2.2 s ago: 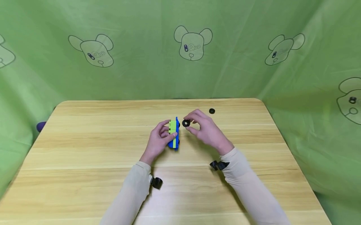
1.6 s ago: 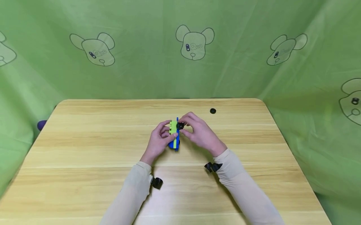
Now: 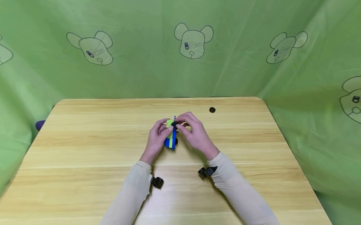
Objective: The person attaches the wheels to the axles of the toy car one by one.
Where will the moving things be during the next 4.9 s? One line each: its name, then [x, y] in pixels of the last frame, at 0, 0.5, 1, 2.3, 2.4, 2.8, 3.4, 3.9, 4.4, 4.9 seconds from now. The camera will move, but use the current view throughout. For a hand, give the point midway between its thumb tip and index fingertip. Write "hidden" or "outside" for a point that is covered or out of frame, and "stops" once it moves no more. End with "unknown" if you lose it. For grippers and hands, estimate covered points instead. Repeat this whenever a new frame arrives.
blue and green toy car: [171, 133] [171, 133] [171, 133] [173, 127] stops
black toy wheel: [174, 126] [174, 125] [173, 125] [176, 118] stops
right hand: [185, 122] [185, 124] [184, 124] [187, 118] [187, 118] [188, 118] [202, 120] [222, 113] [222, 109] [221, 110]

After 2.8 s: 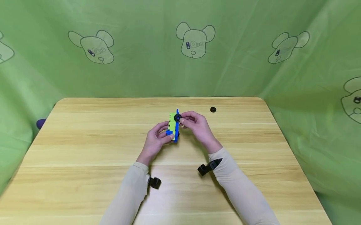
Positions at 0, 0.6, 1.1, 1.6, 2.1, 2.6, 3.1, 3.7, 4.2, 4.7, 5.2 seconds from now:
black toy wheel: [213, 109] [213, 109] [213, 109] [213, 109] [213, 109] [215, 112] [214, 113] [212, 116] [209, 119] [203, 124] [200, 128]
right hand: [189, 118] [203, 120] [222, 113] [223, 109] [222, 109] [224, 111] [224, 113] [220, 116] [217, 119] [212, 124] [208, 127]

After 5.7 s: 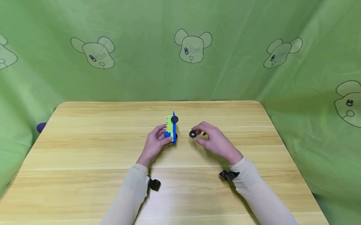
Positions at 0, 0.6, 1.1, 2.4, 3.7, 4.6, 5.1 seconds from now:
black toy wheel: [193, 134] [184, 138] [179, 138] [175, 138] stops
right hand: [202, 134] [193, 139] [188, 140] [184, 135] [185, 136] [186, 137] [189, 133]

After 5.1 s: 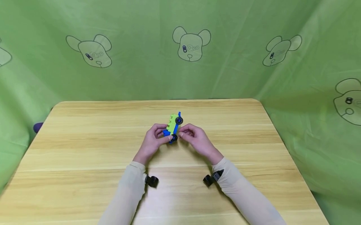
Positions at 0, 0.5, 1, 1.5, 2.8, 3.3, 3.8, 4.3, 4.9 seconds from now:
blue and green toy car: [173, 128] [175, 128] [176, 129] [176, 130] [173, 125] [172, 121] [172, 119] [171, 114] [170, 114]
black toy wheel: [179, 121] [182, 124] [184, 128] [184, 130] [182, 131] [180, 128] [180, 125] [178, 121] [177, 120]
black toy wheel: [174, 138] [173, 140] [172, 141] [170, 140] [164, 132] [163, 128] [164, 126] [162, 121] [163, 121]
left hand: [178, 130] [179, 132] [180, 132] [178, 131] [173, 123] [171, 119] [172, 118] [171, 113] [170, 113]
right hand: [188, 132] [192, 124] [192, 120] [192, 123] [192, 122] [191, 120] [191, 117] [189, 113] [188, 113]

